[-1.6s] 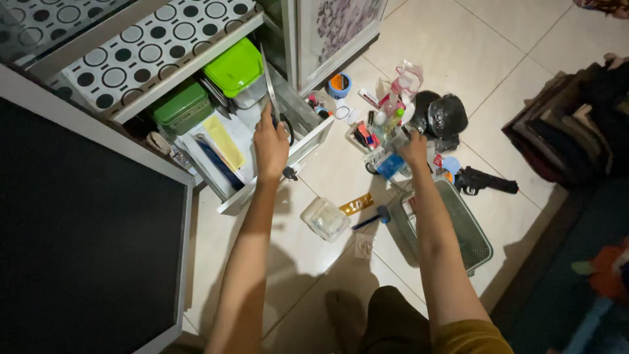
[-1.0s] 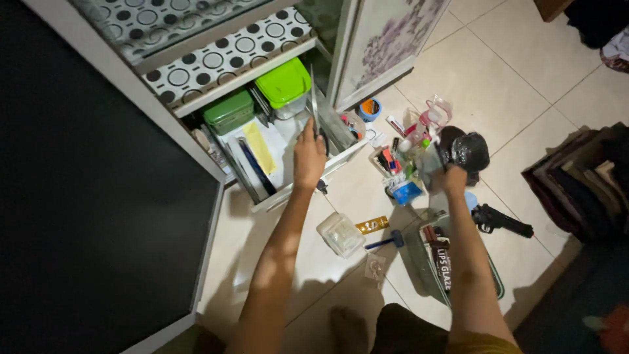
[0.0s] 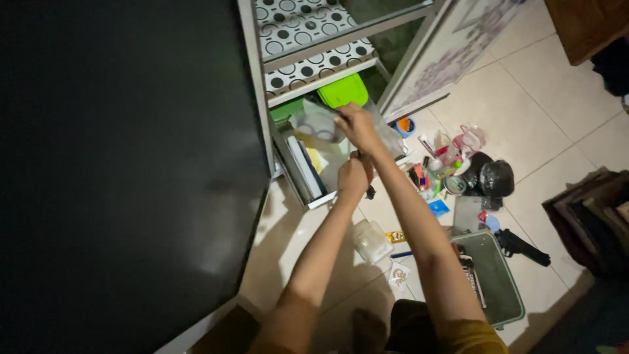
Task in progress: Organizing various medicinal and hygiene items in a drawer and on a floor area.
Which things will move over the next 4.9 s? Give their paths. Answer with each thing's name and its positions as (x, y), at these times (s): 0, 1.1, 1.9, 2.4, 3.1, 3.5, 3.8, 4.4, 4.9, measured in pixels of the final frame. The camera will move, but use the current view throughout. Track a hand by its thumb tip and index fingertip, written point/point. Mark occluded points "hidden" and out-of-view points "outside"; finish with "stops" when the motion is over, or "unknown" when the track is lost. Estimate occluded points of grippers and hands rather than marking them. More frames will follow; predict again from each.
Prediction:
large black-handled scissors: hidden (358, 151) (351, 150) (327, 164) stops
translucent pouch with black zipper: (316, 123) (307, 136) (363, 119) (371, 133) (365, 140) (371, 132) (373, 136) (372, 154) (374, 158)
left hand: (367, 157)/(360, 159) (371, 162)/(367, 161) (363, 157)/(362, 154) (350, 145)/(344, 143) (359, 151)/(332, 126) (373, 151)/(338, 123) (381, 154)/(363, 127) (373, 150)/(368, 144) (365, 149)/(364, 149)
right hand: (335, 120)/(336, 111) (309, 118)/(308, 116) (389, 114)/(392, 110) (397, 132)/(399, 135) (395, 145)/(395, 129) (397, 153)/(401, 145) (396, 144)/(396, 143) (373, 143)/(372, 136) (373, 147)/(370, 141)

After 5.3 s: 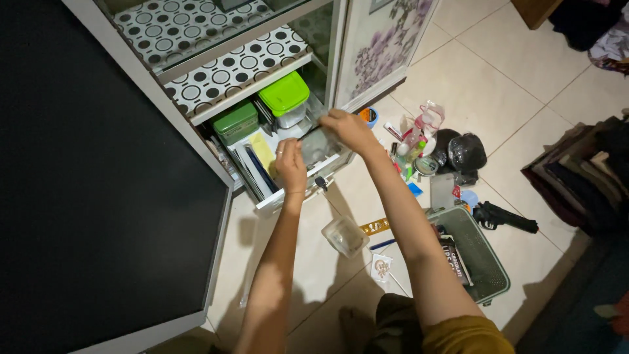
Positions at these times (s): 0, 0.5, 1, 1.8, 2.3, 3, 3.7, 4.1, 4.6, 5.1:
translucent pouch with black zipper: (317, 148) (337, 145) (342, 152) (342, 145) (342, 141) (344, 135) (342, 132) (335, 139) (332, 128) (327, 125)
left hand: (298, 143)/(298, 142) (307, 148)/(307, 144) (323, 159)/(322, 155) (323, 153)/(321, 151) (333, 140)/(328, 139) (338, 131)/(335, 132) (336, 139)/(327, 129) (342, 144)/(308, 107) (329, 137)/(313, 107) (318, 130)/(305, 109)
right hand: (329, 129)/(321, 123) (369, 120)/(363, 115) (360, 130)/(358, 124) (352, 130)/(350, 120) (351, 128)/(351, 120) (349, 121)/(354, 94) (358, 117)/(363, 111) (351, 126)/(344, 124) (351, 129)/(349, 115) (348, 128)/(337, 109)

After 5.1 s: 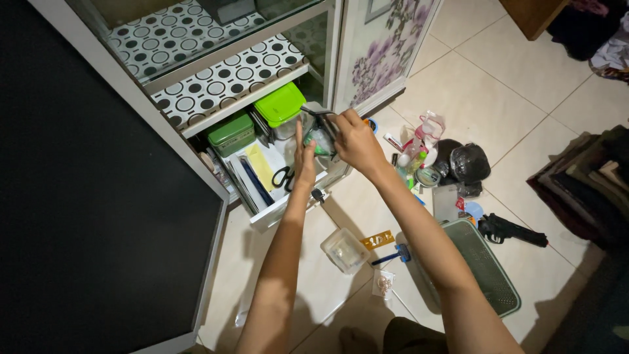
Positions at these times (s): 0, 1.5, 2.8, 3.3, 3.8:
translucent pouch with black zipper: (320, 135) (377, 157) (368, 206) (375, 213) (372, 210)
left hand: (312, 140)/(298, 119) (379, 169)/(364, 137) (370, 209)/(360, 199) (374, 209)/(371, 216) (372, 206)/(370, 206)
right hand: (341, 136)/(329, 117) (388, 123)/(379, 125) (375, 173)/(369, 166) (372, 171)/(373, 168) (374, 174)/(373, 173)

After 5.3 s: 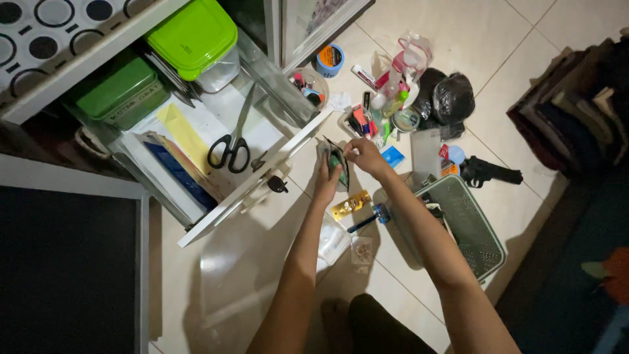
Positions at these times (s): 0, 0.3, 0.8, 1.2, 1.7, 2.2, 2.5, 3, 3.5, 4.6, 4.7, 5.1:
right hand: (346, 155)/(347, 154) (348, 149)/(346, 147) (345, 161)/(341, 151) (355, 166)/(351, 155) (356, 167)/(352, 158) (353, 171)/(347, 161) (351, 171)/(344, 162) (338, 173)/(340, 164) (338, 179)/(342, 166) (353, 174)/(353, 162) (354, 172)/(353, 161) (355, 167)/(348, 163)

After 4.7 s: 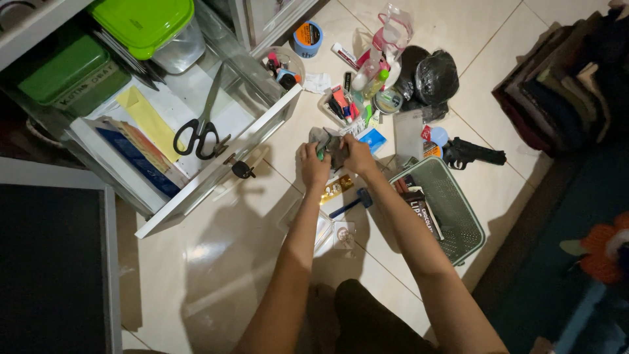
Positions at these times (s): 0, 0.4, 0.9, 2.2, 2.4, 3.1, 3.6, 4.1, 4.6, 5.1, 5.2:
translucent pouch with black zipper: (327, 148) (326, 149) (325, 152) (330, 151) (328, 148) (324, 157) (324, 149) (325, 143) (334, 126) (182, 59) (121, 59)
left hand: (326, 153)/(316, 141) (324, 154)/(316, 145) (317, 153)/(314, 144) (306, 149)/(294, 134) (307, 149)/(305, 144) (312, 151)/(308, 146) (298, 138)/(299, 141) (296, 136)/(298, 139) (322, 133)/(308, 116) (136, 51)/(132, 46) (77, 52)/(70, 47)
right hand: (345, 157)/(343, 145) (345, 151)/(338, 147) (345, 151)/(338, 147) (346, 143)/(340, 138) (343, 140)/(337, 136) (315, 147)/(314, 142) (347, 137)/(346, 131) (355, 130)/(352, 123) (350, 111)/(350, 104) (205, 26)/(209, 15) (143, 53)/(139, 21)

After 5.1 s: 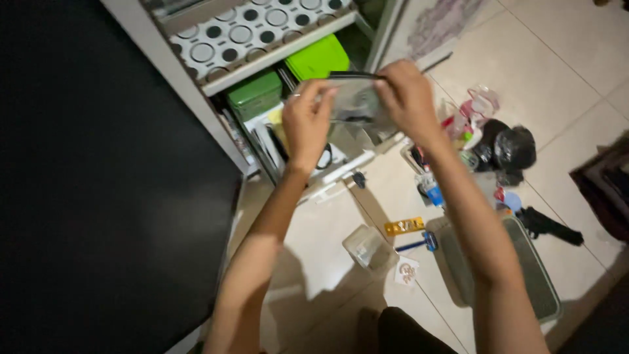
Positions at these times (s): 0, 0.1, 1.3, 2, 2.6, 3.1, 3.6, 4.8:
large black-handled scissors: (326, 150) (326, 150) (326, 150) (326, 150) (326, 150) (327, 138) (348, 114) (424, 168)
translucent pouch with black zipper: (356, 100) (310, 93) (266, 106) (272, 107) (273, 105) (286, 105) (296, 106) (284, 109)
left hand: (333, 91)/(331, 87) (291, 85)/(288, 82) (256, 106)/(252, 95) (258, 109)/(254, 102) (255, 104)/(250, 98) (277, 110)/(280, 109) (289, 106)/(294, 94) (425, 183)/(418, 171)
right hand: (377, 83)/(381, 77) (325, 93)/(331, 74) (270, 111)/(269, 102) (285, 103)/(277, 96) (291, 102)/(282, 92) (319, 168)/(302, 156) (347, 117)/(348, 116) (427, 189)/(426, 164)

